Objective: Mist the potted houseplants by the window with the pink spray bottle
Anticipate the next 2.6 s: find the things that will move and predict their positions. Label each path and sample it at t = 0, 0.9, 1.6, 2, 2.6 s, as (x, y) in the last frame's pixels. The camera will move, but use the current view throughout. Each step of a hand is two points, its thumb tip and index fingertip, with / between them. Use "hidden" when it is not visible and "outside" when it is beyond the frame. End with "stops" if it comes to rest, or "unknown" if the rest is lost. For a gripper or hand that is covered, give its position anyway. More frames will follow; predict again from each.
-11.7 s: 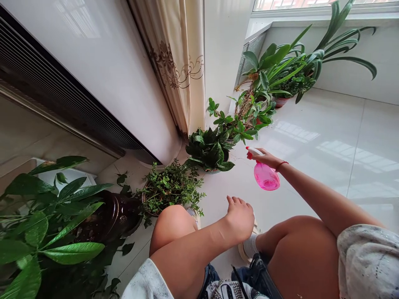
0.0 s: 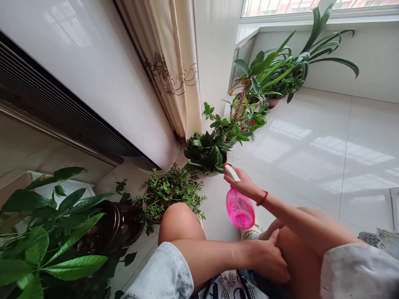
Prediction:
pink spray bottle: (239, 204) (246, 179) (251, 179) (246, 177) (240, 176)
left hand: (279, 279)/(271, 282) (273, 274)/(265, 274) (275, 284)/(267, 282) (276, 283)/(270, 282) (273, 284)/(267, 281)
right hand: (225, 176)/(228, 179) (234, 155)/(237, 160) (240, 158)/(241, 159) (236, 157)/(237, 157) (227, 153)/(232, 158)

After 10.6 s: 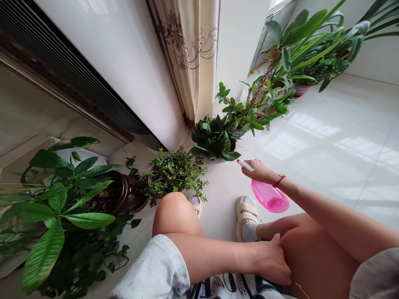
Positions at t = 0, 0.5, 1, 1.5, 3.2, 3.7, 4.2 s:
pink spray bottle: (267, 193) (260, 190) (235, 183) (215, 193) (237, 164) hidden hidden
right hand: (243, 169)/(246, 173) (236, 168)/(239, 170) (222, 161)/(225, 163) (202, 178)/(207, 172) (231, 143)/(234, 145) unknown

